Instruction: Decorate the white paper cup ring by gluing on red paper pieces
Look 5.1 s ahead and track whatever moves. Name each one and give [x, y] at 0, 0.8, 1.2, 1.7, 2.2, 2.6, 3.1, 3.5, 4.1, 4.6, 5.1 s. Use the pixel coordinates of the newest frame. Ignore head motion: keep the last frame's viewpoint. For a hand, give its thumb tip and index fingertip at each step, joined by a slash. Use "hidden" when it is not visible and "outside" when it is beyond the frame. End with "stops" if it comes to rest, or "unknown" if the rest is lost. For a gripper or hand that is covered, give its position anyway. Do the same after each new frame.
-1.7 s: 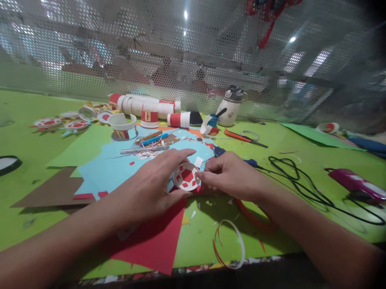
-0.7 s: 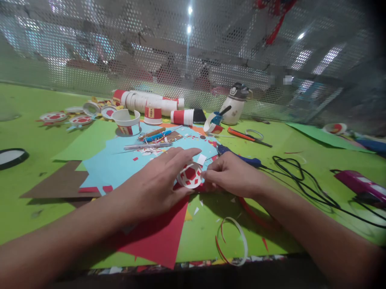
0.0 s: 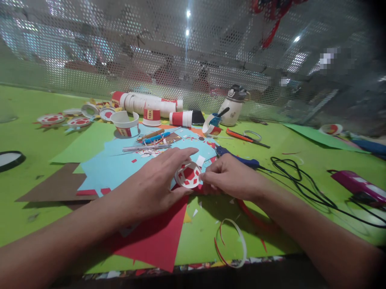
white paper cup ring with red decorations: [189, 175] [188, 173] [188, 174] [189, 174] [189, 168] [186, 168] [184, 169] [182, 168] [182, 171] stops
blue hot glue gun: [233, 156] [233, 156] [233, 156] [233, 156] [233, 156] [233, 156] [233, 156] [237, 162] [266, 132] [228, 163] [227, 164]
left hand: [186, 184]/[198, 153] [187, 184]/[196, 154] [189, 185]/[197, 154] [193, 186]/[198, 151] [193, 184]/[198, 143] [189, 179]/[193, 144] [190, 179]/[189, 147] [188, 178]/[189, 147] [185, 180]/[188, 147] [185, 181]/[189, 149] [186, 182]/[190, 150]
right hand: [206, 182]/[207, 195] [203, 171]/[217, 185] [202, 177]/[215, 189] [200, 161]/[203, 172] [196, 164]/[203, 171] [191, 168]/[198, 177] [243, 153]/[238, 151] [247, 170]/[232, 161] [261, 138]/[249, 144] [237, 172]/[231, 184] [232, 173]/[227, 184]

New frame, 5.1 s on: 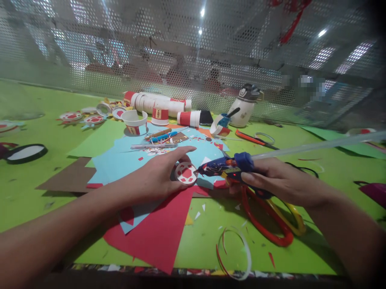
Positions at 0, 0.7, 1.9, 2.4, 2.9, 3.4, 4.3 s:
blue hot glue gun: [232, 167] [232, 167] [231, 167] [232, 167] [232, 167] [249, 150] hidden
right hand: [238, 177]/[232, 189] [236, 174]/[234, 189] [233, 172]/[235, 190] [234, 173]/[236, 192] [235, 174]/[238, 195] [255, 159]/[251, 175] [203, 172]/[201, 176]

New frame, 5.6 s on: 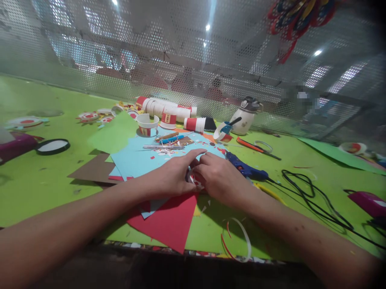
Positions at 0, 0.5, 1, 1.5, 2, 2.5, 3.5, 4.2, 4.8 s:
left hand: [200, 186]/[207, 150] [200, 187]/[205, 151] [199, 187]/[204, 149] [202, 187]/[205, 156] [203, 185]/[206, 157] [199, 185]/[201, 165] stops
right hand: [199, 176]/[197, 178] [198, 178]/[197, 178] [197, 175]/[198, 176] [209, 171]/[207, 176] [209, 173]/[209, 174] [208, 174]/[206, 177] [204, 176]/[204, 176] [208, 171]/[206, 172] [208, 173]/[202, 177]

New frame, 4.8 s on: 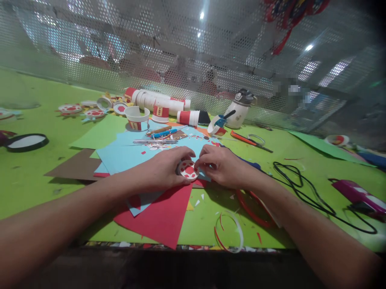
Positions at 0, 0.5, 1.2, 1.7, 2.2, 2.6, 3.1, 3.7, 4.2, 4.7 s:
small square paper piece: hidden hidden [205, 158] [204, 157] [210, 148] [201, 163] [199, 165] stops
right hand: [202, 167]/[195, 171] [206, 165]/[197, 168] [225, 164]/[223, 170] [208, 159]/[205, 160] [212, 151]/[211, 157] [206, 166]/[205, 173] [208, 167]/[206, 175] [209, 171]/[209, 177] [205, 166]/[210, 175] [203, 169]/[207, 179]

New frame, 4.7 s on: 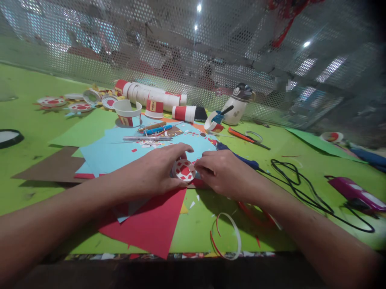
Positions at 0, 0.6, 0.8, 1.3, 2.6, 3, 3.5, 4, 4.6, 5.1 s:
left hand: [190, 181]/[192, 156] [187, 180]/[192, 156] [187, 180]/[192, 155] [188, 184]/[188, 158] [189, 188]/[181, 173] stops
right hand: [198, 168]/[203, 178] [202, 163]/[209, 177] [204, 165]/[212, 178] [198, 166]/[201, 178] [197, 168]/[194, 176] stops

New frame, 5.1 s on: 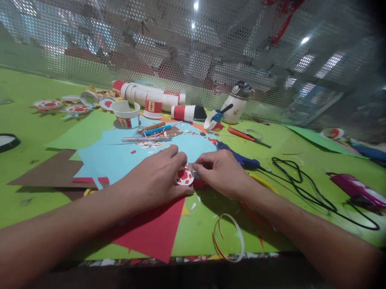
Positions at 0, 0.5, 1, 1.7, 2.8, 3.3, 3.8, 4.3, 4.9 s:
white paper cup ring with red decorations: [184, 177] [185, 177] [184, 174] [190, 162] [190, 164] [189, 163] [189, 165] stops
small square paper piece: [190, 166] [191, 166] [197, 158] [198, 149] hidden hidden hidden hidden hidden
left hand: [190, 188]/[181, 172] [190, 188]/[181, 174] [187, 185]/[185, 166] [186, 173]/[198, 137] [187, 175]/[201, 135] [188, 174]/[200, 134] [189, 175]/[201, 137] [186, 175]/[200, 135] [188, 178]/[202, 138]
right hand: [197, 166]/[194, 174] [196, 166]/[193, 174] [201, 156]/[200, 166] [199, 152]/[193, 158] [201, 165]/[204, 173] [201, 164]/[205, 173] [203, 168]/[205, 173] [203, 162]/[204, 172] [201, 159]/[200, 169]

